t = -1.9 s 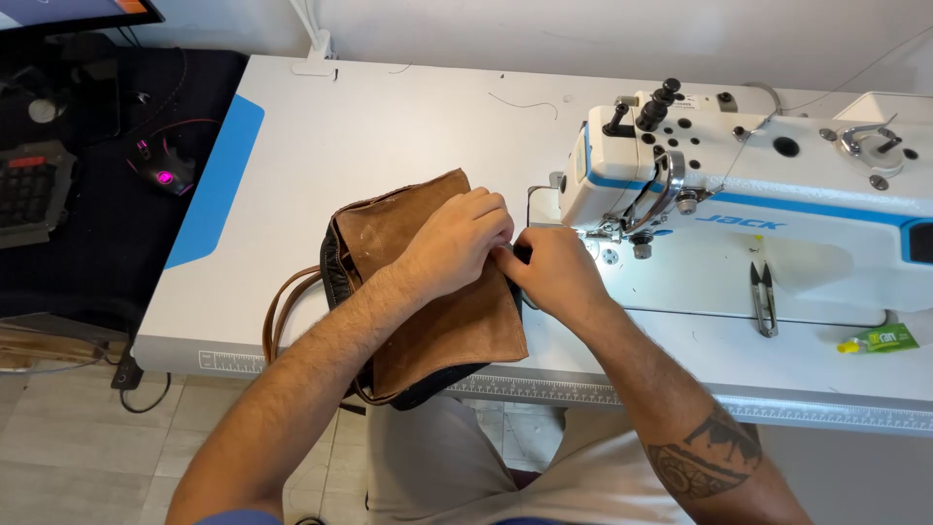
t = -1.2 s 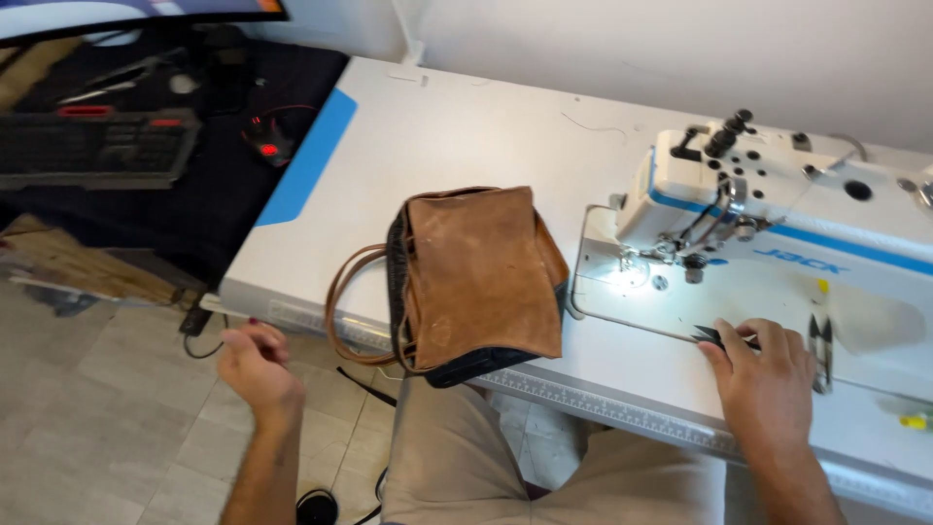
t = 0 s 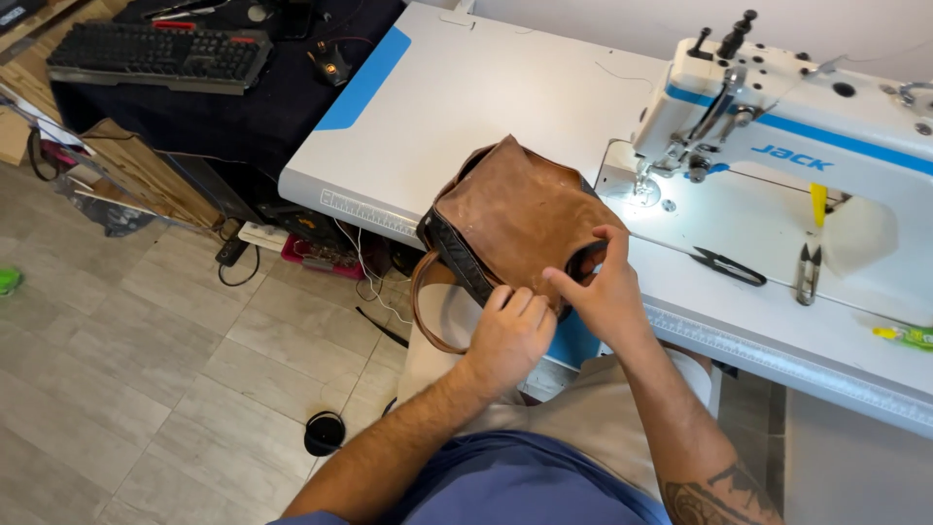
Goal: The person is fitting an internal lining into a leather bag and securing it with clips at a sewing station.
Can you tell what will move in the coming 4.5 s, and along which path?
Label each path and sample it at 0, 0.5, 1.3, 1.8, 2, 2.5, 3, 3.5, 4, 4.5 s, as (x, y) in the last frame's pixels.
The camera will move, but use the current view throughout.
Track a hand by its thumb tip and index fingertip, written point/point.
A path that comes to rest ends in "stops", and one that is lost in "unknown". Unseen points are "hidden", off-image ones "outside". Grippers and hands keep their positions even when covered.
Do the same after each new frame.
black and brown leather bag: (510, 236) (529, 259) (471, 368) (460, 373) stops
brown suede lining panel: (525, 219) (534, 244) (475, 350) (463, 363) (460, 367) (451, 358) (455, 357) (454, 356) (456, 362) (455, 366)
left hand: (554, 310)/(546, 313) (478, 242)/(463, 225) (389, 374)/(363, 394) (398, 366)/(378, 347) (404, 340)/(389, 312) (393, 339)/(389, 321) (393, 335)/(388, 323) (398, 330)/(394, 338) (385, 316)/(396, 304) (392, 329)/(384, 297)
right hand: (544, 270)/(596, 232) (566, 293)/(592, 254) (545, 383)/(556, 341) (526, 395)/(553, 337) (538, 381)/(550, 350) (524, 375)/(532, 347) (552, 354)/(553, 360) (523, 331)/(534, 318) (546, 326)/(548, 313) (538, 344)/(541, 328)

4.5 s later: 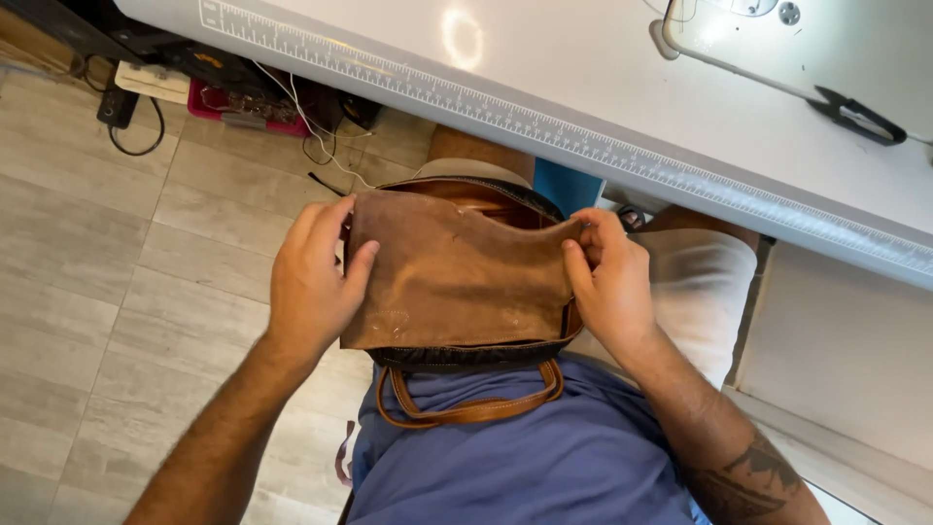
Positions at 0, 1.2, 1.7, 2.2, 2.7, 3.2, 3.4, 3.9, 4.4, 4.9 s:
black and brown leather bag: (464, 280) (464, 282) (462, 284) (461, 278) (462, 278) (470, 285) (485, 282) (493, 270) stops
brown suede lining panel: (459, 274) (459, 276) (458, 277) (457, 273) (459, 274) (468, 283) (481, 288) (488, 266) (483, 266) (500, 274)
left hand: (371, 241)/(351, 196) (376, 217)/(375, 204) (369, 223)/(362, 208) (353, 214)/(351, 203) (362, 216)/(358, 216) (365, 222)/(362, 227) (364, 229)/(369, 234) (391, 197)/(378, 190) (384, 204)/(363, 181) (520, 222)/(521, 215)
right hand: (570, 243)/(574, 221) (563, 226)/(572, 225) (560, 212)/(568, 211) (563, 211)/(570, 212) (566, 209)/(577, 217) (595, 229)/(599, 241) (624, 226)/(632, 250) (623, 216)/(629, 231) (614, 224)/(634, 206) (605, 223)/(615, 209)

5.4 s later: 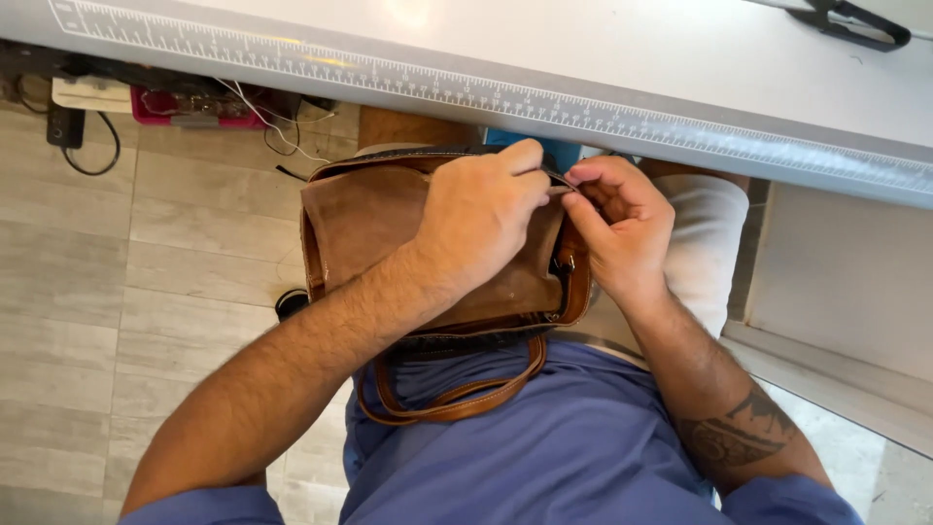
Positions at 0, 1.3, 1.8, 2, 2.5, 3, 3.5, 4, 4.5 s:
brown suede lining panel: (430, 248) (463, 249) (441, 245) (442, 244) (442, 248) (438, 253) stops
left hand: (547, 184)/(532, 204) (457, 200)/(452, 186) (327, 179)/(319, 173) (327, 176)/(319, 174) (323, 184)/(314, 179) (324, 191)/(298, 169) (331, 204)/(315, 171) (319, 195)/(304, 178) (320, 194)/(306, 167)
right hand: (565, 192)/(578, 171) (566, 193)/(585, 167) (574, 186)/(586, 171) (577, 181)/(592, 165) (575, 175)/(578, 164) stops

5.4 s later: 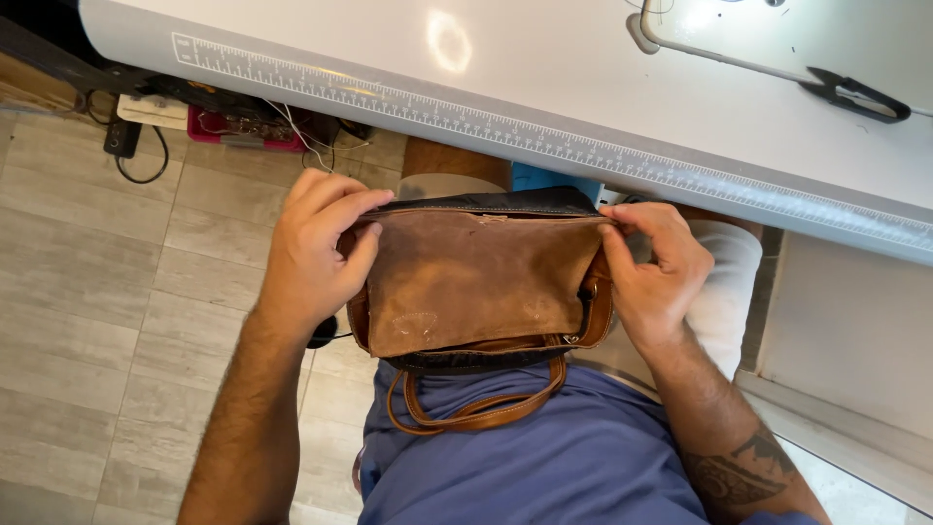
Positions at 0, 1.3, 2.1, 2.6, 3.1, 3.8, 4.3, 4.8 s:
black and brown leather bag: (481, 284) (480, 278) (476, 283) (475, 280) (479, 280) (480, 288) (469, 246) outside
brown suede lining panel: (477, 279) (490, 278) (476, 288) (466, 273) (470, 270) (474, 280) (468, 221) outside
left hand: (381, 221)/(389, 197) (491, 222)/(499, 188) (493, 215)/(496, 194) (488, 349)/(483, 341) (476, 361)/(476, 328) (471, 372)/(472, 345) (372, 300)/(402, 285) outside
right hand: (601, 216)/(611, 209) (600, 215)/(605, 202) (502, 225)/(518, 215) (497, 212)/(521, 212) (495, 207)/(525, 207) (494, 205)/(523, 205) (538, 133)/(542, 136) (503, 6)/(510, 31)

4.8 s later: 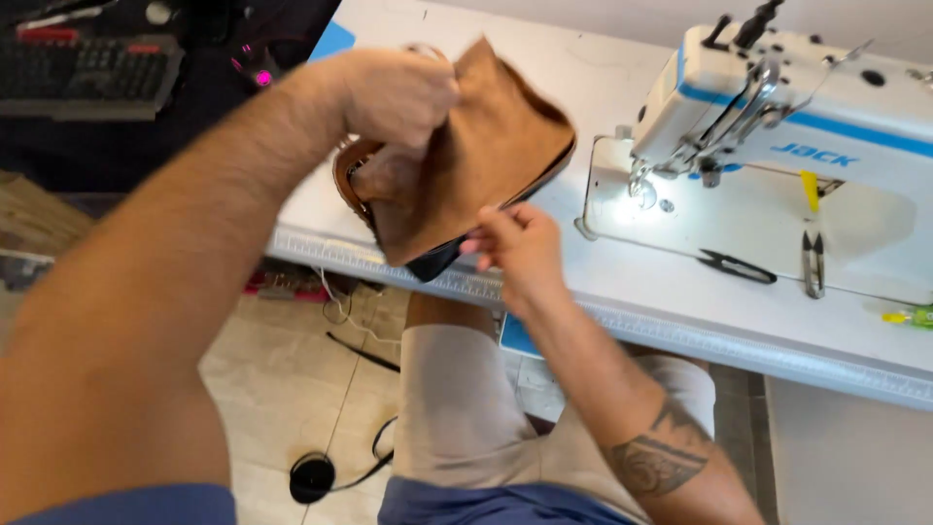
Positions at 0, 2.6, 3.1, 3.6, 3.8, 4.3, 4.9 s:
left hand: (412, 113)/(395, 121) outside outside outside outside unknown

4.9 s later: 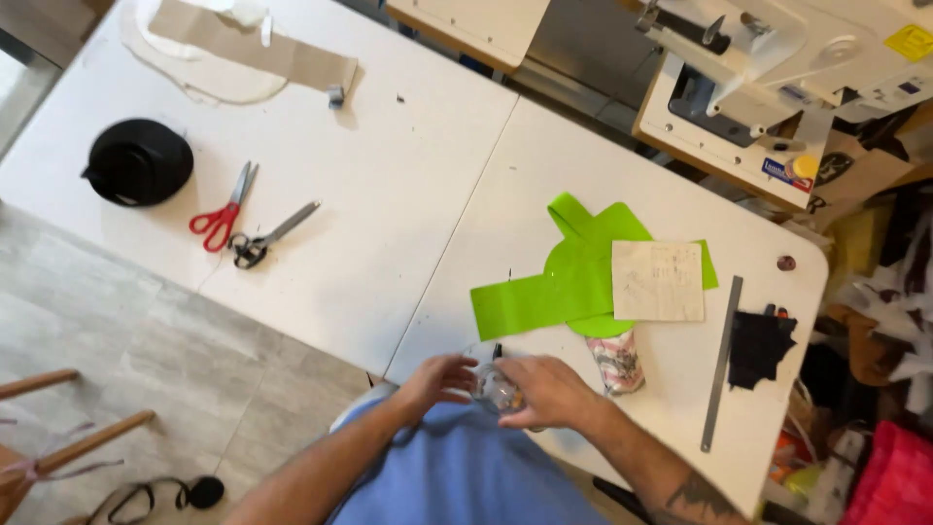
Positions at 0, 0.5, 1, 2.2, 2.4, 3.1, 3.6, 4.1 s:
small glass jar: (499, 389) (460, 393) (502, 377) (532, 307) stops
handful of colorful sewing clips: (499, 394) (452, 391) (437, 382) (442, 367) (434, 366) (427, 381) (486, 329) (480, 307)
left hand: (459, 359)/(478, 366) (471, 367)/(479, 388) (454, 357)/(470, 376) (452, 336)/(474, 353) (445, 338)/(461, 351) (412, 289)/(419, 302) (450, 300)/(453, 303) (356, 354)/(363, 351)
right hand: (502, 426)/(494, 365) (485, 432)/(479, 373) (491, 408)/(506, 353) (449, 331)/(432, 332) (437, 335)/(423, 336) (418, 353)/(410, 359) (499, 313)/(485, 306) (505, 341)/(494, 343)

